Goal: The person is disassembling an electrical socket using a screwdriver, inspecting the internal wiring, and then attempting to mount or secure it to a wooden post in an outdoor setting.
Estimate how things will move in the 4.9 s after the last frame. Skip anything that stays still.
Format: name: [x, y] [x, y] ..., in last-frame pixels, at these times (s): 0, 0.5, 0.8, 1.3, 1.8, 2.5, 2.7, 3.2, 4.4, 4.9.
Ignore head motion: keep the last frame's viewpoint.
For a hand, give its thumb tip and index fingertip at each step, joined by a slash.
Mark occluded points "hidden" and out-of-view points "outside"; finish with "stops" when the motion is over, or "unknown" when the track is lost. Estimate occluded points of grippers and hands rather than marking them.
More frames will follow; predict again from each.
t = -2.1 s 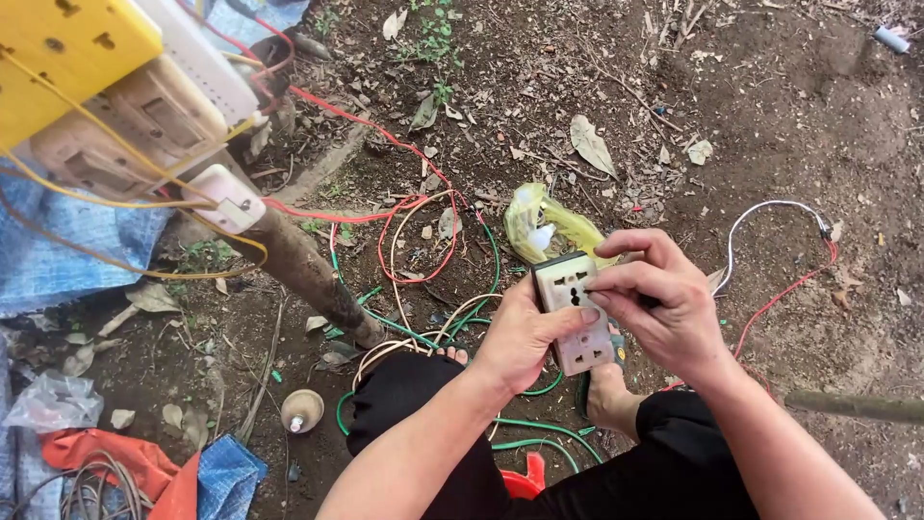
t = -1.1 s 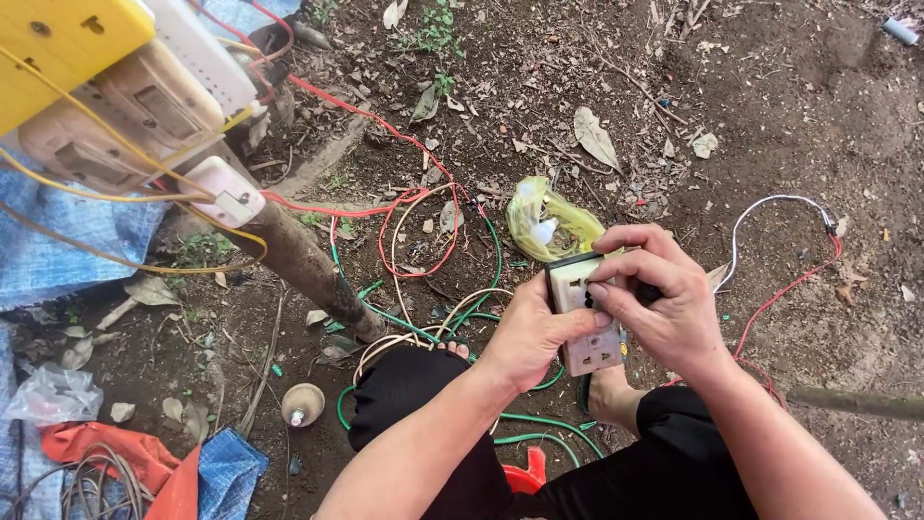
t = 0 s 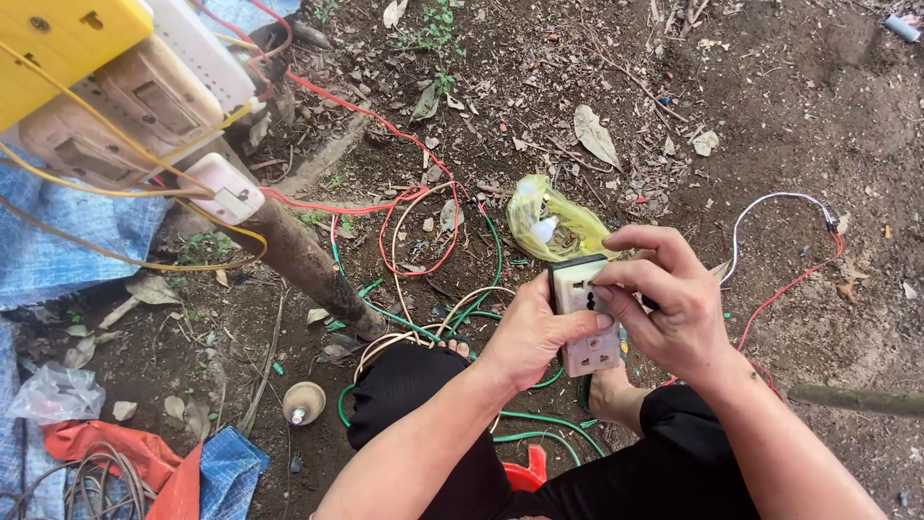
black-handled screwdriver: [648, 302] [648, 307] [648, 310] [643, 300] [681, 303] [660, 304] [651, 294] [677, 289] [657, 288] [668, 290]
right hand: [600, 281]/[596, 281] [598, 287]/[595, 287] [603, 284]/[596, 288] [594, 285]/[600, 272] [745, 311]/[753, 295] [711, 303]/[711, 293] [621, 301]/[660, 251] [634, 294]/[668, 271] [626, 300]/[670, 272] [665, 310]/[711, 258]

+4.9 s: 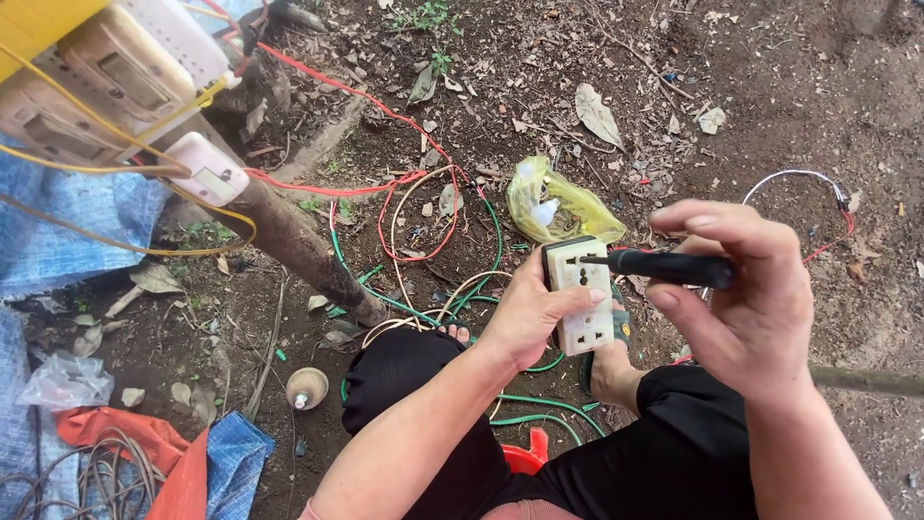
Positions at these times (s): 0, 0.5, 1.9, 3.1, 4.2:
white socket faceplate: [582, 296] [573, 293] [557, 281] [553, 279] [514, 237]
black socket base: [549, 277] [540, 273] [524, 263] [520, 260] [499, 225]
black-handled screwdriver: [661, 266] [646, 269] [626, 259] [616, 265] [580, 279]
left hand: [602, 294]/[584, 254] [593, 291]/[572, 252] [575, 275]/[549, 241] [573, 272]/[544, 239] [526, 254]/[498, 225]
right hand: [658, 287]/[706, 231] [645, 292]/[674, 265] [630, 290]/[663, 252] [612, 292]/[650, 266] [586, 300]/[581, 276]

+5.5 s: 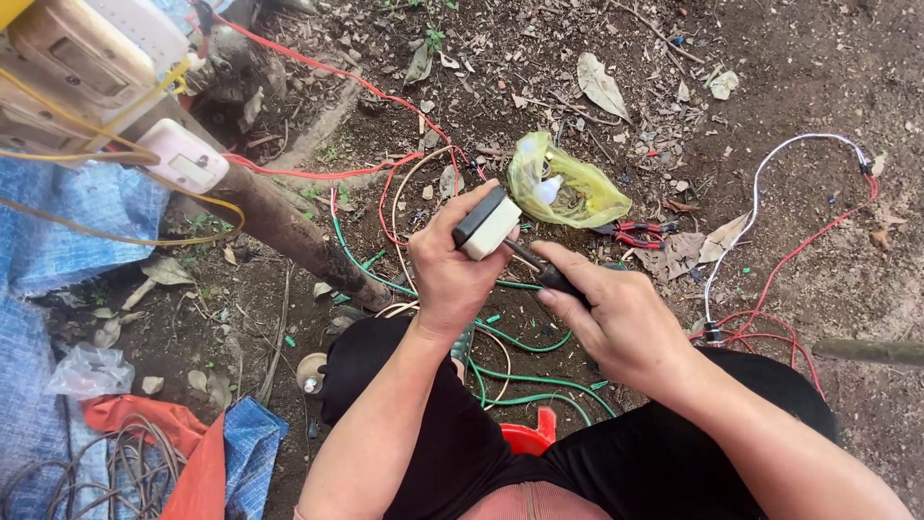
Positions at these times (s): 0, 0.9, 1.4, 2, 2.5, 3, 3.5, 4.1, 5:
white socket faceplate: [492, 230] [491, 232] [489, 227] [506, 243] [441, 273] [465, 189] [486, 189] [492, 202] [492, 203]
black socket base: [478, 217] [477, 219] [468, 200] [471, 200] hidden hidden hidden hidden hidden
black-handled screwdriver: [552, 277] [547, 273] [577, 259] [623, 216] [643, 171] [587, 202] [589, 215] [591, 218] [574, 220]
left hand: [518, 231]/[493, 187] [502, 228]/[488, 181] [523, 229]/[499, 185] [521, 222]/[508, 184] [455, 287]/[439, 218] [470, 182]/[462, 168] [492, 182]/[483, 173] [496, 196]/[488, 185] [496, 198]/[489, 186]
right hand: [544, 291]/[533, 242] [554, 287]/[523, 271] [568, 274]/[563, 239] [581, 226]/[587, 213] [597, 192]/[603, 167] [573, 216]/[572, 212] [578, 226]/[576, 221] [579, 228]/[576, 223] [575, 231]/[580, 229]

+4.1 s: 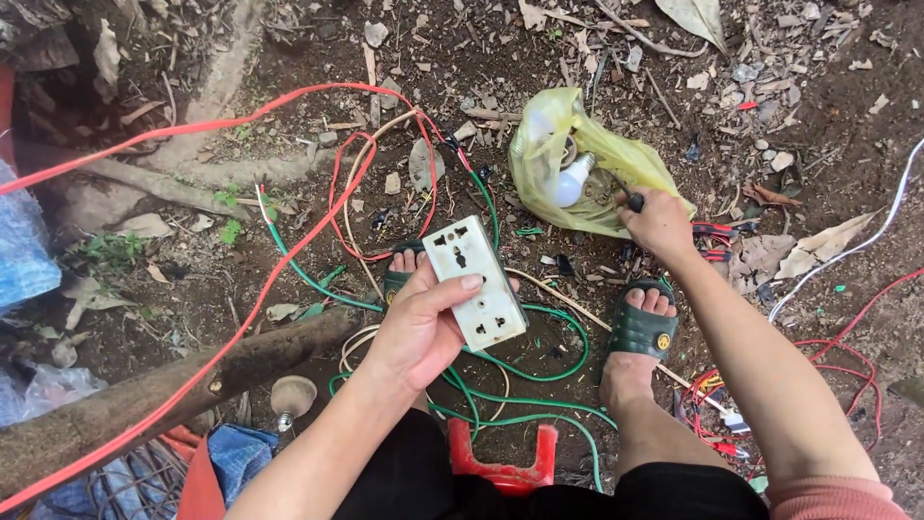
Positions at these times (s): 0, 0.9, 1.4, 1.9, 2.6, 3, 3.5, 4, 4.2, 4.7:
white socket faceplate: [475, 283] [475, 285] [472, 284] [477, 284] [479, 282] [478, 281] [476, 281] [493, 281] [520, 284] [677, 288]
black socket base: hidden hidden hidden hidden hidden hidden hidden hidden [495, 249] [500, 331]
black-handled screwdriver: [634, 201] [609, 194] [611, 199] [623, 196] [662, 190] [640, 199] [658, 210] [629, 247] [571, 302] [744, 349]
yellow plastic bag with bulbs: [589, 169] [588, 168] [590, 168] [591, 168] [589, 169] [589, 171] [591, 170] [561, 180] stops
left hand: [479, 285]/[471, 237] [480, 289]/[473, 237] [479, 291]/[468, 240] [482, 292]/[470, 241] [482, 290]/[471, 242] [480, 288]/[472, 241] [475, 288]/[468, 241] [497, 294]/[488, 248] [528, 298]/[516, 251] outside
right hand: [614, 216]/[612, 204] [608, 213]/[617, 207] [607, 216]/[615, 205] [615, 209]/[622, 209] [637, 203]/[638, 191] [611, 220]/[614, 202] [651, 226]/[654, 204] [592, 255]/[584, 238] [548, 325]/[534, 285] [676, 351]/[687, 320]

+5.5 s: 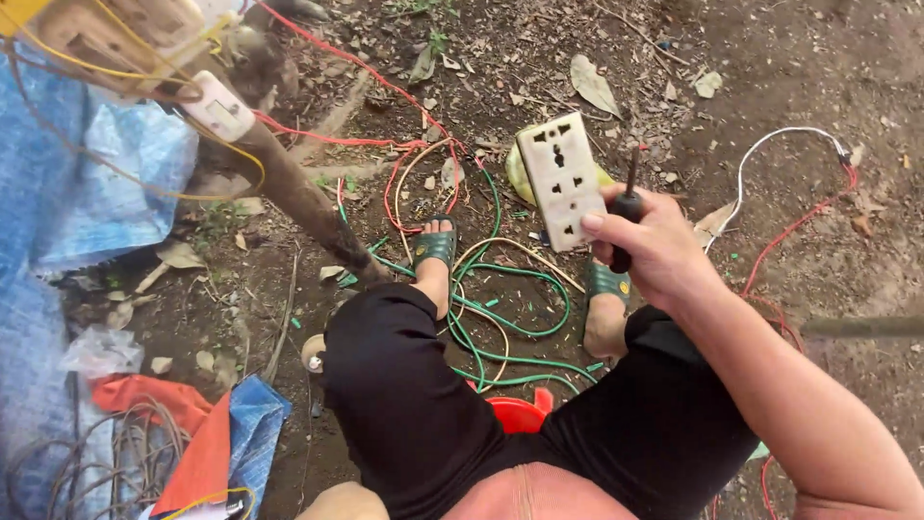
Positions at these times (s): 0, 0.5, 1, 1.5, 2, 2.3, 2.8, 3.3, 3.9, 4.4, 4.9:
white socket faceplate: [563, 182] [537, 191] [570, 180] [565, 165] [585, 178] [583, 177] [579, 177] [579, 184] [583, 170] [612, 152] [601, 163]
black socket base: [531, 185] [533, 188] [535, 191] [539, 187] [568, 190] [566, 195] [551, 193] [551, 199] [564, 199] [565, 193] [549, 187]
black-handled screwdriver: [627, 209] [601, 218] [637, 216] [631, 185] [623, 192] [622, 191] [613, 192] [640, 194] [624, 189] [664, 170] [667, 178]
right hand: [581, 225]/[585, 211] [558, 236]/[560, 223] [599, 223]/[588, 216] [604, 198]/[609, 207] [586, 212]/[607, 172] [580, 210]/[607, 175] [577, 209]/[603, 166] [596, 207]/[621, 164] [580, 204]/[611, 159] [610, 190]/[653, 131] [608, 194]/[632, 149]

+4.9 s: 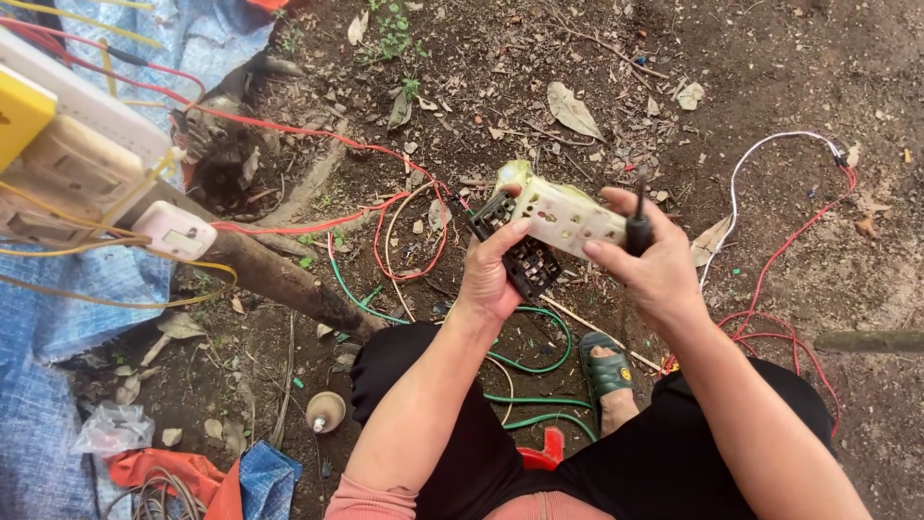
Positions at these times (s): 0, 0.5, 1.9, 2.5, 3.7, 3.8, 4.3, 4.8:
white socket faceplate: [569, 221] [613, 185] [606, 170] [600, 188] [530, 263] [533, 262] [542, 260] [548, 257]
black socket base: [518, 250] [509, 243] [439, 256] [437, 263] [470, 278] [472, 277] [484, 274] [481, 272]
black-handled screwdriver: [638, 231] [680, 199] [621, 197] [624, 214] [597, 274] [600, 274] [608, 276] [614, 273]
left hand: [533, 224]/[521, 188] [461, 197]/[505, 187] [393, 221]/[427, 203] [395, 224]/[429, 207] [486, 256]/[475, 223] [488, 255]/[475, 221] [498, 248]/[485, 218] [498, 246]/[484, 217]
right hand: [579, 252]/[601, 200] [622, 203]/[640, 182] [631, 180]/[629, 192] [604, 198]/[616, 208] [554, 286]/[558, 260] [554, 287]/[557, 260] [559, 286]/[564, 259] [561, 280]/[568, 253]

